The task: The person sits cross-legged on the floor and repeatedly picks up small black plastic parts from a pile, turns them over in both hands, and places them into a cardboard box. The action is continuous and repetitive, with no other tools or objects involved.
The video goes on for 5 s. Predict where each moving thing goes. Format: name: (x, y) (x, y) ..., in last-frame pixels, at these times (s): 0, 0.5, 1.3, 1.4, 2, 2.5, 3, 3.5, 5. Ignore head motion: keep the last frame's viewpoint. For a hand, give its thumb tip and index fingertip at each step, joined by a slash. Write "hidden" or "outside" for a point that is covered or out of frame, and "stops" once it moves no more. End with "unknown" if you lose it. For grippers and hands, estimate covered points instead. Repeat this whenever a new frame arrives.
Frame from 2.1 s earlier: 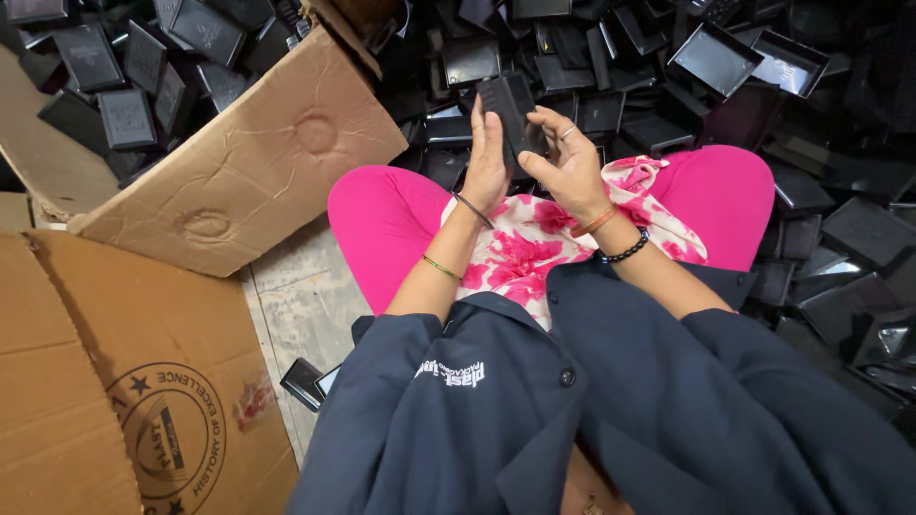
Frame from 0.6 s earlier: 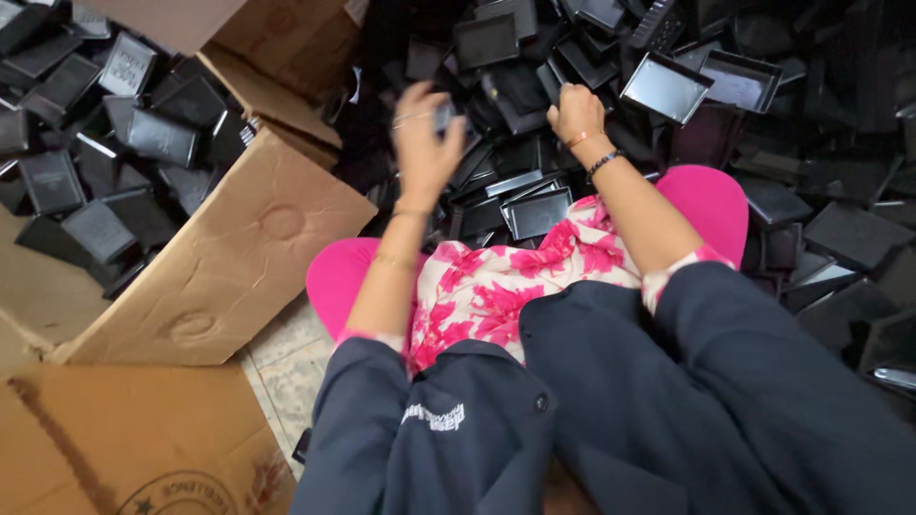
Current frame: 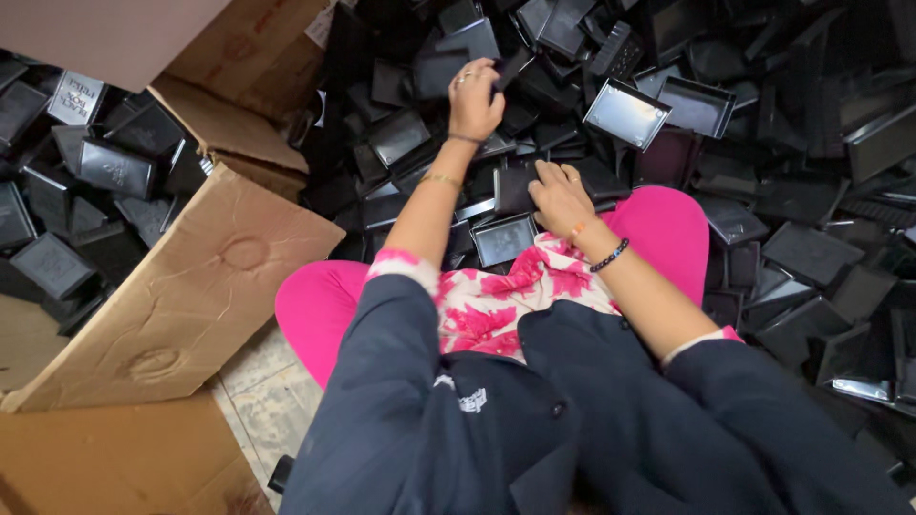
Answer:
black plastic case tray: (508, 72) (445, 208) (425, 253) (426, 252) (425, 249) hidden hidden hidden hidden
black plastic case lid: (518, 187) (468, 190) (439, 241) (440, 240) (429, 242) hidden hidden hidden hidden
black plastic case tray: hidden hidden hidden hidden hidden hidden hidden (528, 105) (444, 250)
black plastic case lid: hidden hidden hidden hidden hidden hidden hidden (595, 135) (455, 245)
left hand: (504, 84)/(500, 64) (429, 191)/(434, 160) (368, 217)/(411, 188) (368, 215)/(414, 188) (432, 241)/(420, 206) (26, 180)/outside (496, 171)/(492, 139) (528, 118)/(522, 103) (397, 206)/(445, 194)
right hand: (535, 217)/(533, 188) (476, 222)/(487, 182) (443, 283)/(444, 235) (445, 283)/(446, 235) (454, 258)/(451, 233) (480, 229)/(486, 203) (541, 84)/(540, 73) (577, 150)/(602, 121) (458, 275)/(457, 238)

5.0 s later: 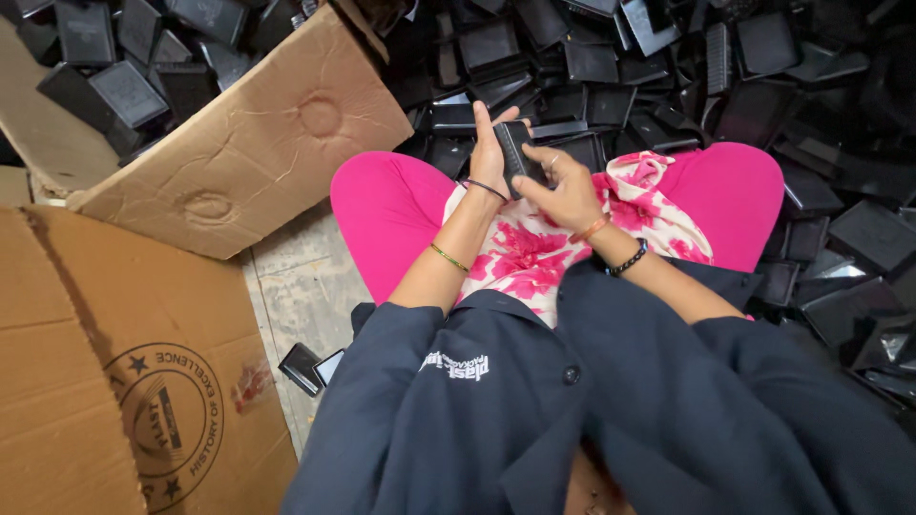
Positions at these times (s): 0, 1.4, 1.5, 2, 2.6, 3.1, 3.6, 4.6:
black plastic case tray: hidden hidden hidden (520, 49) (505, 144) (521, 156) (507, 162) hidden
black plastic case lid: hidden (634, 11) (633, 8) (602, 50) (538, 131) (530, 153) (509, 158) hidden
left hand: (473, 102)/(520, 106) (603, 87)/(608, 45) (615, 75)/(622, 31) (561, 96)/(551, 42) (479, 106)/(509, 91) (493, 118)/(513, 102) (503, 161)/(490, 145) (572, 14)/outside
right hand: (520, 180)/(526, 145) (619, 23)/(633, 2) (616, 30)/(632, 2) (604, 63)/(615, 44) (527, 160)/(556, 112) (523, 168)/(531, 129) (530, 181)/(532, 165) (592, 118)/(618, 72)

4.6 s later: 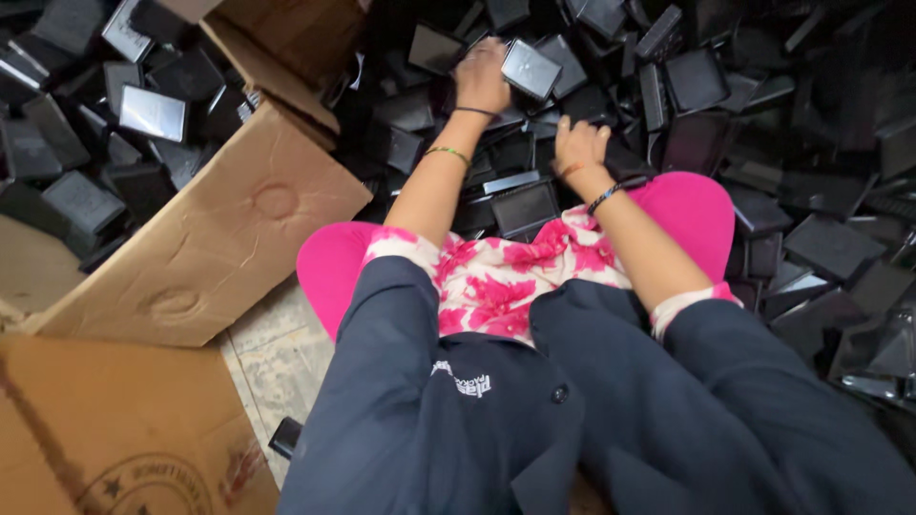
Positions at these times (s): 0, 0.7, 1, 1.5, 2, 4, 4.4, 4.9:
black plastic case tray: (472, 60) (449, 130) (438, 178) (464, 202) (414, 175) hidden hidden hidden
black plastic case lid: hidden (563, 163) (540, 141) (475, 195) (414, 173) hidden hidden hidden
black plastic case tray: hidden hidden hidden hidden hidden hidden (482, 69) (420, 124)
black plastic case lid: hidden hidden hidden hidden hidden hidden (630, 105) (554, 124)
left hand: (512, 66)/(511, 33) (418, 94)/(447, 81) (390, 155)/(429, 131) (417, 182)/(450, 143) (403, 166)/(388, 145) (506, 80)/(496, 46) (517, 80)/(511, 55) (422, 155)/(419, 109)
right hand: (547, 157)/(565, 112) (561, 198)/(577, 168) (531, 182)/(554, 155) (477, 242)/(482, 191) (475, 252)/(475, 203) unknown

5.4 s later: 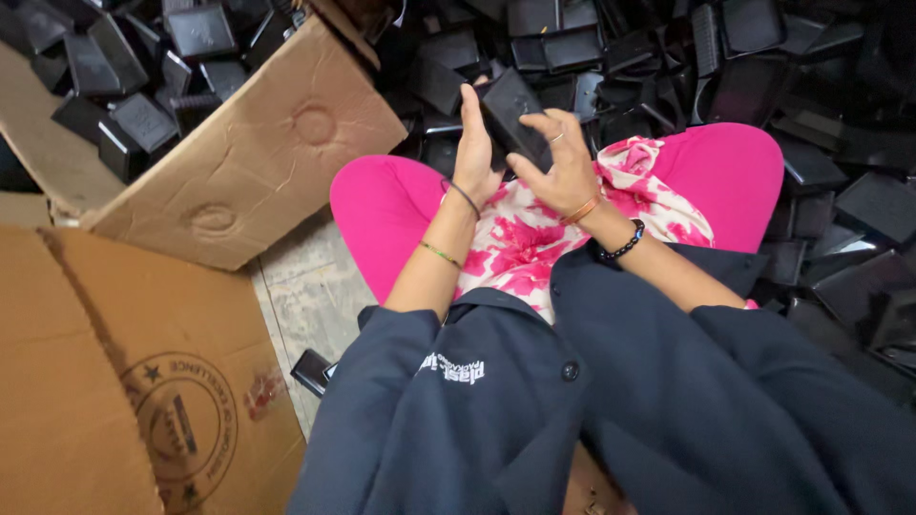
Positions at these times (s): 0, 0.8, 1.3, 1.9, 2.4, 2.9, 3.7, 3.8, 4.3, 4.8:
black plastic case lid: (518, 117) (516, 127) (508, 140) hidden hidden hidden hidden hidden hidden hidden
black plastic case tray: hidden hidden hidden hidden hidden hidden (259, 265) (257, 277) (326, 295) (363, 142)
left hand: (465, 90)/(493, 72) (476, 106)/(495, 83) (471, 110)/(492, 110) (214, 22)/(157, 39) (498, 100)/(495, 94) (483, 77)/(493, 84) (277, 249)/(238, 244) (280, 260)/(235, 257) (333, 273)/(295, 274) (354, 133)/(330, 123)
right hand: (521, 153)/(538, 111) (520, 168)/(530, 128) (510, 186)/(523, 144) (608, 40)/(607, 37) (593, 75)/(596, 71) unknown

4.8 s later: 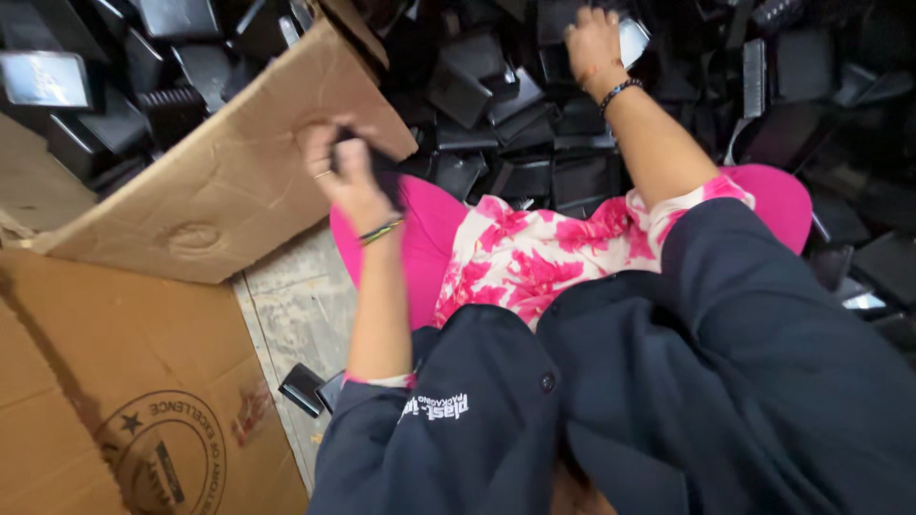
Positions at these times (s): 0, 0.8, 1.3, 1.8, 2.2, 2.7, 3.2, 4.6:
black plastic case tray: (369, 164) (272, 201) (311, 292) (284, 248) (480, 172) (557, 153) (531, 171) hidden
black plastic case lid: hidden hidden hidden (577, 180) (513, 170) (591, 137) (540, 168) hidden
left hand: (360, 155)/(333, 141) (323, 206)/(251, 177) (329, 282)/(271, 275) (251, 243)/(276, 225) (477, 145)/(497, 122) (543, 118)/(566, 118) (485, 110)/(531, 103) (483, 79)/(424, 47)
right hand: (559, 22)/(561, 23) (536, 167)/(528, 141) (573, 181)/(571, 153) (553, 192)/(556, 165) (501, 203)/(512, 148) (569, 164)/(618, 118) (537, 201)/(554, 155) (521, 36)/(528, 6)

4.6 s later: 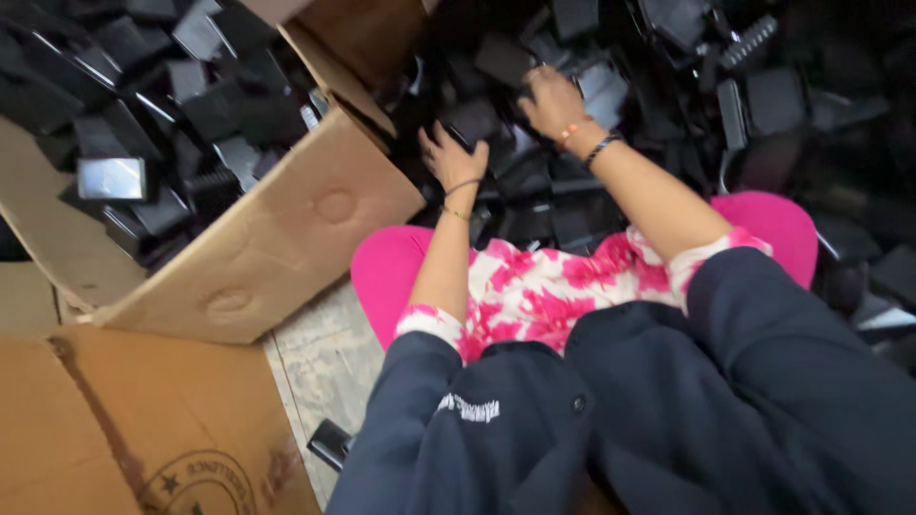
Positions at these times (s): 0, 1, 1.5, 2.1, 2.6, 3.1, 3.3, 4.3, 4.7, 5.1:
black plastic case tray: (469, 126) (496, 173) (499, 175) (503, 181) (519, 178) hidden hidden hidden hidden hidden
black plastic case lid: (507, 61) (515, 158) (509, 168) (511, 177) (521, 174) hidden hidden hidden hidden hidden
black plastic case tray: hidden hidden hidden hidden hidden (560, 117) (560, 117) (519, 159) (520, 164) (519, 172)
black plastic case lid: hidden hidden hidden hidden hidden hidden hidden (658, 60) (534, 150) (526, 168)
left hand: (485, 136)/(429, 115) (451, 117)/(497, 113) (456, 115)/(499, 112) (462, 120)/(510, 132) (481, 127)/(485, 145) (341, 125)/(301, 127) (542, 132)/(528, 116) (481, 126)/(522, 111) (502, 130)/(519, 112) (496, 140)/(523, 131)
right hand: (515, 97)/(519, 71) (510, 176)/(527, 128) (508, 182)/(510, 149) (508, 193)/(512, 161) (523, 190)/(525, 168) (619, 106)/(652, 73) (648, 84)/(651, 76) (640, 83)/(678, 21) (527, 149)/(535, 119) (525, 183)/(527, 143)

